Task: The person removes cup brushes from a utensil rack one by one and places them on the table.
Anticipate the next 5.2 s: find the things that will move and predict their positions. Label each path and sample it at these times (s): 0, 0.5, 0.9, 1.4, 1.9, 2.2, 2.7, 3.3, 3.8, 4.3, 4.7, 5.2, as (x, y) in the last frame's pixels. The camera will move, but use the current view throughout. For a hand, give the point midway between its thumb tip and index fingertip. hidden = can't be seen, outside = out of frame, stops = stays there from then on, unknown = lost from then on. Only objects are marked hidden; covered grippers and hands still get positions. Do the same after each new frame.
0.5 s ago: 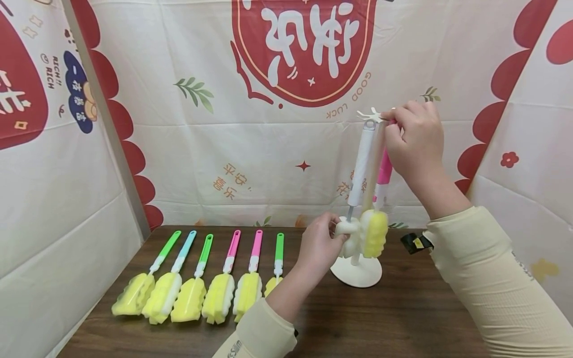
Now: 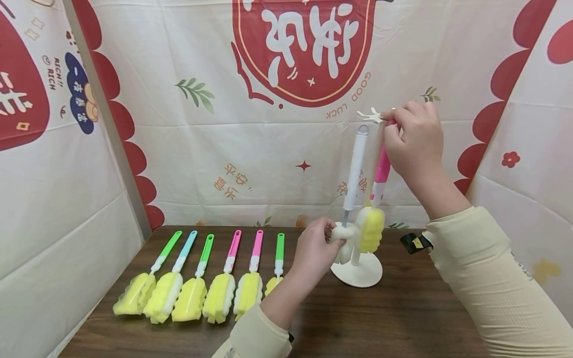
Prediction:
white sponge cup brush: (349, 200) (341, 206) (338, 213) (332, 219) (321, 229) (319, 236) (314, 248) (307, 260) (305, 264) (304, 271) (305, 277) (304, 277)
left hand: (349, 236) (346, 242) (344, 248) (338, 254) (331, 261) (327, 267) (321, 277) (315, 286) stops

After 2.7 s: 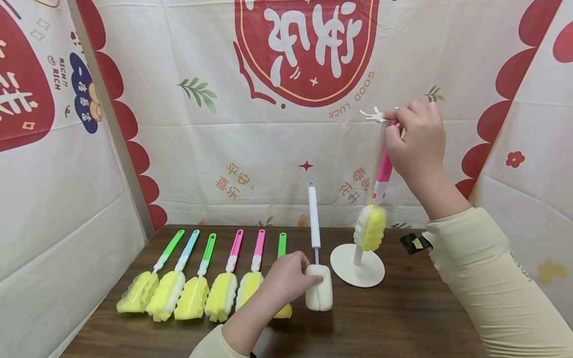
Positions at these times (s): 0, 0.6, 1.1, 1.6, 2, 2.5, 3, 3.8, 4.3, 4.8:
white sponge cup brush: (316, 248) (310, 260) (307, 263) (306, 271) (307, 276) (306, 277) stops
left hand: (323, 277) (317, 286) (314, 287) (315, 287) (315, 289) (315, 285) (314, 282) (314, 277) (318, 271) (325, 272)

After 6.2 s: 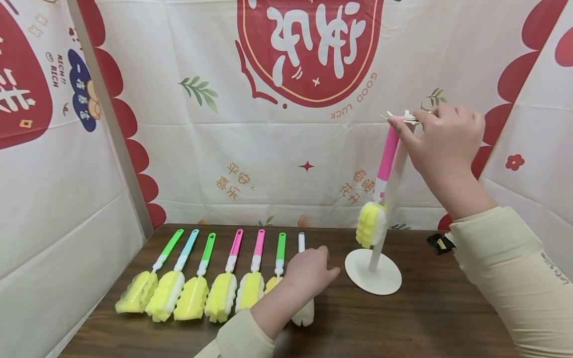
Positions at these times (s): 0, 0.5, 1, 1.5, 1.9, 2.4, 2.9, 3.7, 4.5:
left hand: (340, 268) (349, 253) (359, 237) (367, 230) (372, 223) (379, 219) (382, 217) (378, 225) (377, 227)

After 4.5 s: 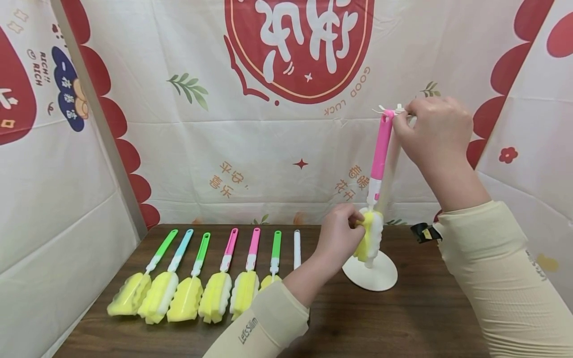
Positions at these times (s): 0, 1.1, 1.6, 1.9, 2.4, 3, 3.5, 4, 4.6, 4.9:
pink-handled yellow and white sponge brush: (375, 186) (361, 195) (351, 203) (349, 211) (337, 222) (325, 242) (319, 250) (320, 257) (321, 264) (321, 268)
left hand: (370, 225) (360, 232) (351, 239) (350, 244) (343, 251) (335, 258) (327, 266) (327, 273) (328, 280) (330, 283)

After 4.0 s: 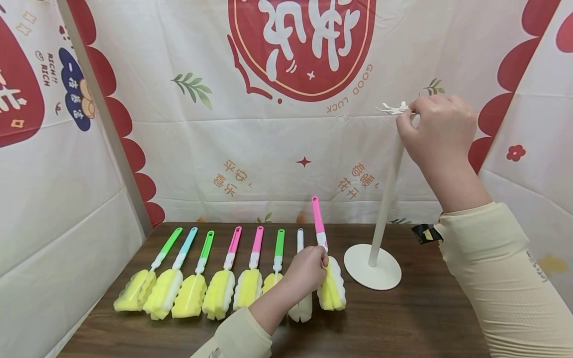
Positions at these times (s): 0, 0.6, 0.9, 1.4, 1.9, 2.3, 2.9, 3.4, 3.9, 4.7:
pink-handled yellow and white sponge brush: (324, 253) (325, 260) (325, 264) (325, 268) (325, 272) stops
left hand: (331, 269) (332, 276) (334, 279) (334, 280) (335, 281) (336, 282) (339, 280) (337, 277) (331, 273) (311, 260)

